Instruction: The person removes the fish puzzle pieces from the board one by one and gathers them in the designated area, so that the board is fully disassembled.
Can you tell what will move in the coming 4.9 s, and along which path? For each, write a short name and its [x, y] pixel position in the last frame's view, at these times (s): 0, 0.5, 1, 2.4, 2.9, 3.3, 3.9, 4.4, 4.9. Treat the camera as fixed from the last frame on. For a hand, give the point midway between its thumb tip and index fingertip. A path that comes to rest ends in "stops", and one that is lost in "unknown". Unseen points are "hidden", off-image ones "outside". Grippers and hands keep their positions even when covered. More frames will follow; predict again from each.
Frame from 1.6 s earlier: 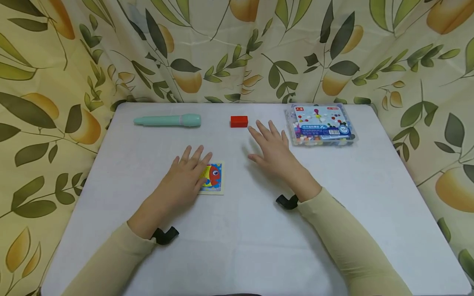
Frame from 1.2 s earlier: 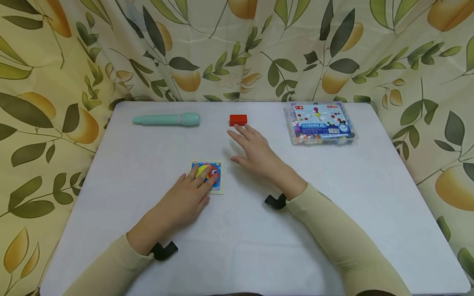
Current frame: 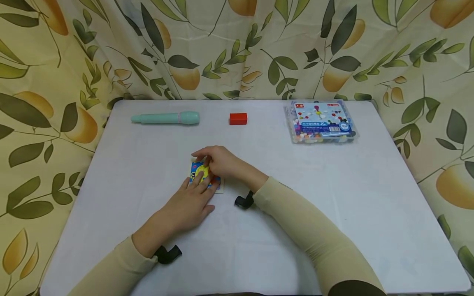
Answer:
blue and yellow corner puzzle piece: [196, 166] [196, 166] [196, 166] [196, 166] [196, 166] [196, 166] [206, 160] [226, 153] [239, 152]
right hand: [210, 159] [209, 165] [208, 167] [206, 163] [204, 163] [205, 161] [216, 155] [235, 147] [248, 147]

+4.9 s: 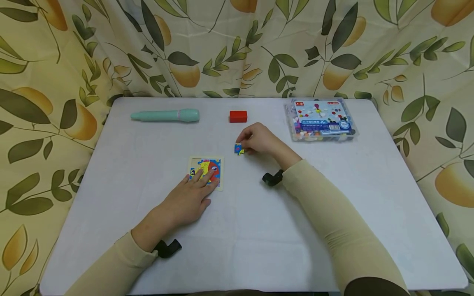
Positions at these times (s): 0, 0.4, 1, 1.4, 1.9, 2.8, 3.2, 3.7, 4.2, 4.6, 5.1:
yellow, blue and red edge puzzle piece: [206, 164] [206, 164] [206, 164] [206, 164] [206, 164] [206, 164] [204, 165] [205, 163] [204, 162] [211, 160] [234, 156]
right hand: [248, 145] [250, 145] [249, 143] [245, 140] [224, 152] [211, 163] [212, 164] [213, 158] [215, 158] [221, 156] [244, 152]

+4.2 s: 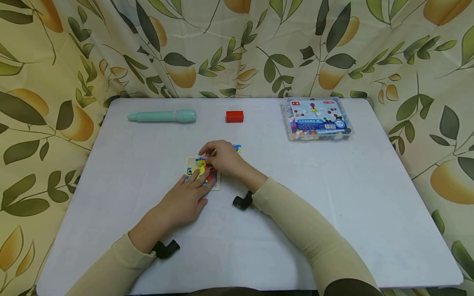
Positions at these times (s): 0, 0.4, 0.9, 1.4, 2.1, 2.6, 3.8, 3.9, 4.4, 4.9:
yellow, blue and red edge puzzle piece: [201, 162] [208, 160] [231, 155] [251, 152] [256, 149] stops
right hand: [211, 158] [217, 156] [240, 152] [261, 148] [266, 145] [266, 146] [259, 143] [256, 143] [233, 153] [217, 165]

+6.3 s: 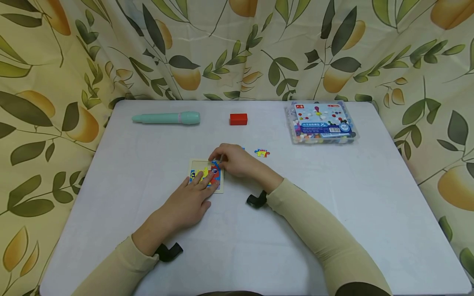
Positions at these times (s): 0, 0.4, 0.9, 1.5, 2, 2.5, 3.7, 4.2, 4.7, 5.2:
blue and red corner puzzle piece: [216, 165] [216, 166] [228, 163] [256, 156] [274, 154] [283, 156] stops
right hand: [223, 162] [222, 161] [235, 158] [265, 150] [284, 150] [290, 151] [292, 151] [280, 151] [265, 153] [244, 154]

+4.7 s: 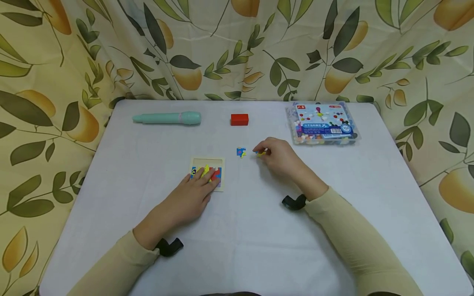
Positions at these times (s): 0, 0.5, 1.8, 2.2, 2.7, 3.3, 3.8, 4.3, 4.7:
yellow and blue puzzle piece with black marking: [196, 171] [196, 171] [196, 171] [196, 171] [197, 172] [196, 173] [196, 171] [213, 166] [231, 165]
left hand: [224, 189] [226, 191] [228, 200] [227, 199] unknown
right hand: [266, 154] [245, 155] [208, 169] [209, 168] [208, 169] [206, 168] [206, 166] [224, 162] [242, 161]

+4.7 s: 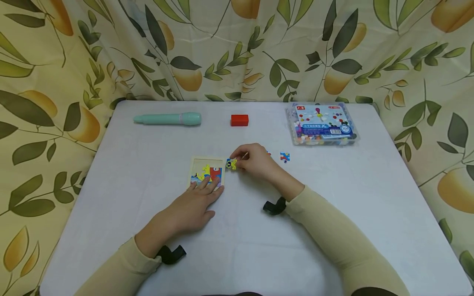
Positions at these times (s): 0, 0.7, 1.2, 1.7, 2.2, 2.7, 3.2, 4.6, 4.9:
yellow and blue puzzle piece with black marking: [231, 164] [241, 169] [240, 169] [240, 169] [239, 170] [240, 170] [240, 170] hidden hidden
right hand: [242, 162] [252, 167] [251, 167] [251, 166] [250, 166] [252, 169] [252, 167] [215, 170] [215, 172]

